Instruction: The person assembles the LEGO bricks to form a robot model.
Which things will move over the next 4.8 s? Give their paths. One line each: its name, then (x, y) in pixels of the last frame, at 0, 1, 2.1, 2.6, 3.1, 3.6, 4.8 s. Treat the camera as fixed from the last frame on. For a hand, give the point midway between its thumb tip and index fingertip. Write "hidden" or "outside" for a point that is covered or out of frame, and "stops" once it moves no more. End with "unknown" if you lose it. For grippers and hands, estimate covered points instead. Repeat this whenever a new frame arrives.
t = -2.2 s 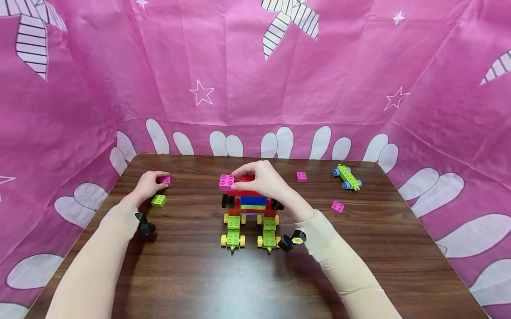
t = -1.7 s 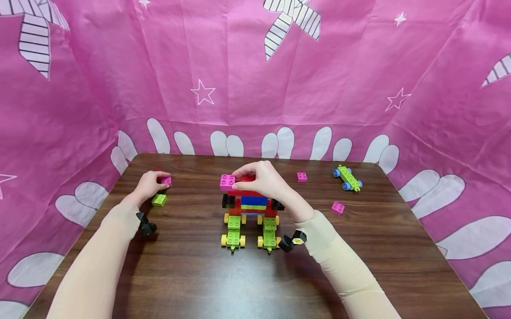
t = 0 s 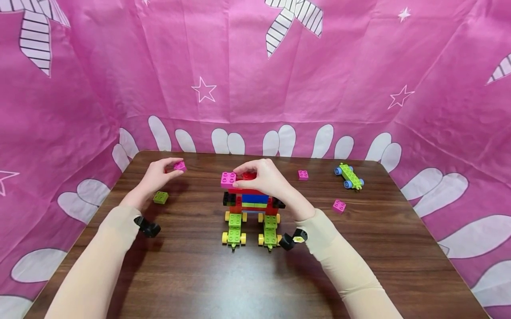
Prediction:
pink square brick: (180, 166) (210, 165) (219, 174) stops
left hand: (185, 165) (215, 165) (226, 176) stops

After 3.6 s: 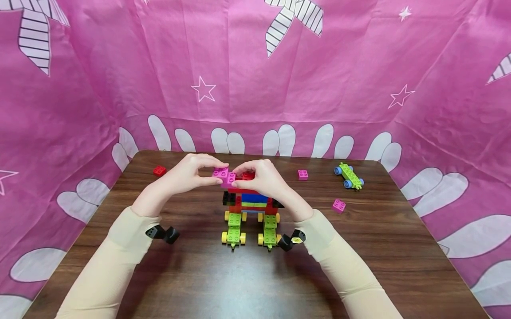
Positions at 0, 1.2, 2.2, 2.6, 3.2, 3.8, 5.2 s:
left hand: (227, 176) (227, 176) (234, 169) (252, 165) (276, 172) (285, 177) (281, 186)
right hand: (237, 179) (236, 179) (253, 166) (278, 161) (310, 167) (339, 187) (344, 206)

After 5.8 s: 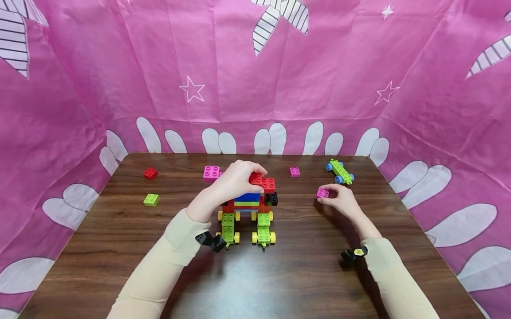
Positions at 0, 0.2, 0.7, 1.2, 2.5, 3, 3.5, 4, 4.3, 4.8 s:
pink square brick: (323, 193) (318, 189) (301, 179) (284, 175) (275, 179) stops
right hand: (326, 195) (321, 190) (304, 180) (285, 177) (276, 182) (276, 182) (276, 182) (276, 182) (277, 181) (289, 172)

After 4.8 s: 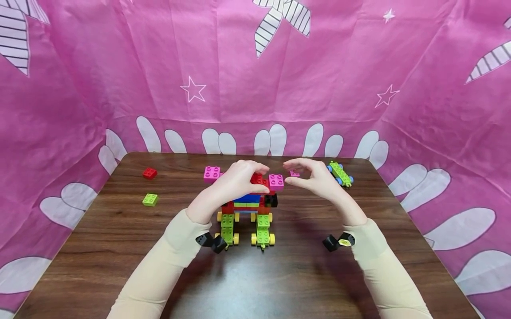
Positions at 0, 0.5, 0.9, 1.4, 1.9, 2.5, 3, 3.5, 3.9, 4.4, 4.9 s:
right hand: (290, 173) (302, 172) (305, 171) (303, 172) (299, 171) (298, 173) (300, 174) (303, 171) (304, 168) (301, 170) (295, 173)

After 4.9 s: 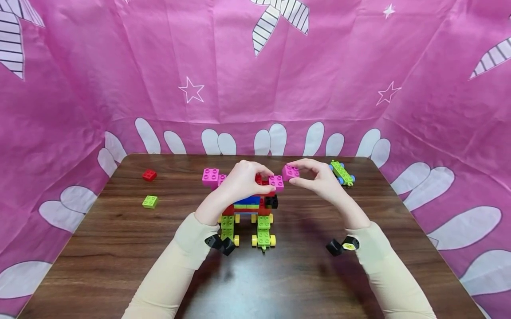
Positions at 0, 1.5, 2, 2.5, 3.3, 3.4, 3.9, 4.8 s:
left hand: (279, 184) (280, 184) (280, 184) (279, 184) (279, 184) (279, 184) (280, 184) (263, 172)
right hand: (294, 173) (287, 178) stops

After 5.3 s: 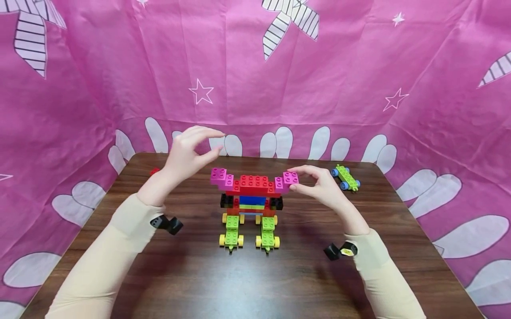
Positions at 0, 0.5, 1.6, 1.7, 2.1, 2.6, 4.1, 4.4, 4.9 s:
red square brick: (154, 171) (154, 171) (154, 171) (154, 171) (154, 171) (158, 173) (177, 162) (189, 153) (210, 145)
left hand: (226, 141) (184, 144) (160, 170) (159, 172) (158, 174) (159, 175) (177, 163) (189, 155) (211, 146)

